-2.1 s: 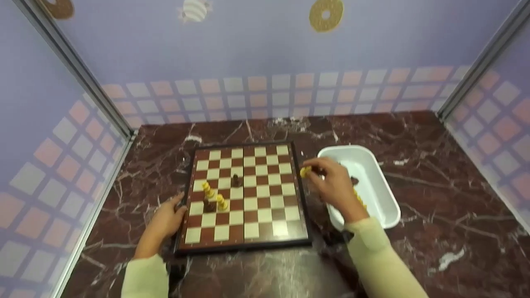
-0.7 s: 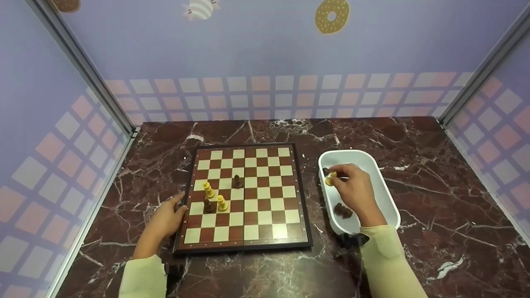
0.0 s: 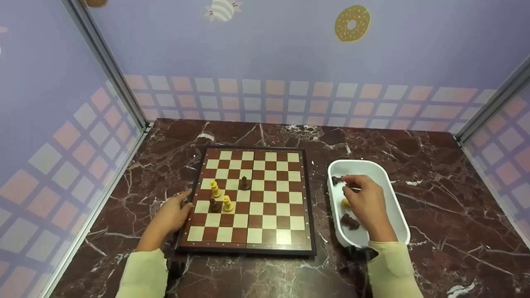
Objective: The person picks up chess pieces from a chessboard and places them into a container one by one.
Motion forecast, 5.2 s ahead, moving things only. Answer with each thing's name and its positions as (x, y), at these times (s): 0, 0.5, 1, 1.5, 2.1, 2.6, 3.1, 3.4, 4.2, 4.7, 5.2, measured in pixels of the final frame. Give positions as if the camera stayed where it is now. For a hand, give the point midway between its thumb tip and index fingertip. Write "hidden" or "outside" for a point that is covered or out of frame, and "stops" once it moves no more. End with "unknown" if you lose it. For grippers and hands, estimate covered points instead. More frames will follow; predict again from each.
right hand: (340, 180) (333, 178) (321, 175) (307, 173) (290, 172) (276, 173) (265, 172) (261, 172) (246, 172) (241, 175) (239, 175)

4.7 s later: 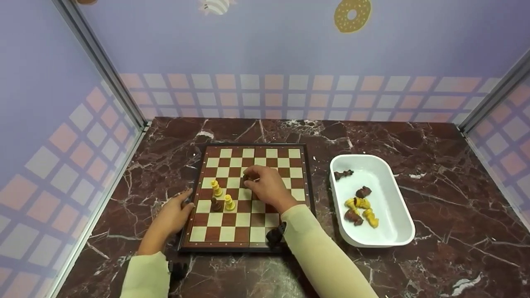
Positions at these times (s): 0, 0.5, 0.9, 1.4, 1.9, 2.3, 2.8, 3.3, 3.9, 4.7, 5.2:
dark brown chess pawn: (246, 180) (246, 179) (246, 179) (250, 176) (255, 177) (258, 178) (267, 177) (280, 176) (296, 177) (315, 180) (329, 179)
right hand: (242, 173) (240, 174) (240, 175) (243, 171) (248, 171) (254, 170) (263, 170) (275, 168) (293, 168) (311, 170) (325, 168)

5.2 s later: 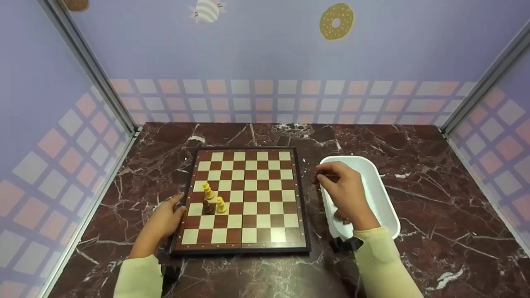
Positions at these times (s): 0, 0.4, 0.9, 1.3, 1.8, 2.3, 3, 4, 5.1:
dark brown chess pawn: (317, 179) (324, 178) (330, 179) (332, 184) (334, 194) stops
right hand: (314, 169) (324, 167) (331, 168) (330, 174) (329, 175) (327, 174) (317, 173) (295, 174) (271, 182)

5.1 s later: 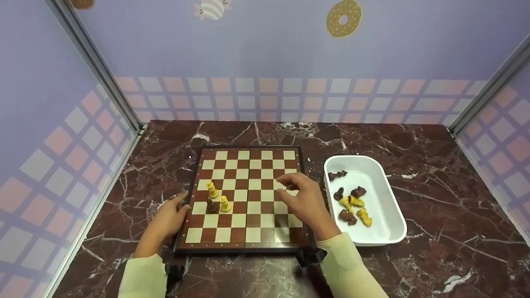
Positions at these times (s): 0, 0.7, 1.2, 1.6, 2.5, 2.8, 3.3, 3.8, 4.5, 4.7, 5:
yellow chess rook: (225, 204) (225, 204) (225, 204) (225, 204) (225, 204) (225, 204) (225, 204) (229, 201) (232, 200) (233, 199) (238, 197)
right hand: (275, 182) (258, 189) (247, 191) (238, 195) (220, 197) (217, 196) (218, 197) (222, 193) (226, 192) (227, 191) (233, 190)

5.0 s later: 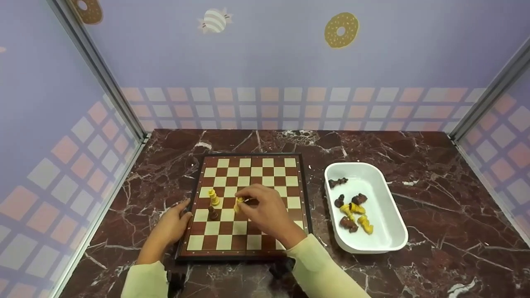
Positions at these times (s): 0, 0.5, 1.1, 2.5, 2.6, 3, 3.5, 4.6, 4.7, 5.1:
yellow chess rook: (238, 204) (246, 203) (256, 199) (281, 190) (282, 190) (290, 189) (300, 190) (330, 190) (332, 189) (339, 190)
right hand: (234, 197) (241, 194) (252, 190) (278, 182) (280, 181) (288, 181) (298, 182) (329, 180) (332, 181) (337, 181)

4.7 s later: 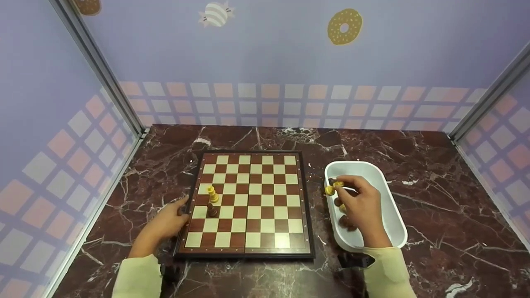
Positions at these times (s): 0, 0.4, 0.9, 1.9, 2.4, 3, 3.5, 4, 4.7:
yellow chess rook: (333, 188) (339, 189) (341, 197) (339, 206) stops
right hand: (333, 179) (337, 179) (340, 182) (335, 183) (321, 181) (291, 183) (268, 187) (255, 190) (234, 197)

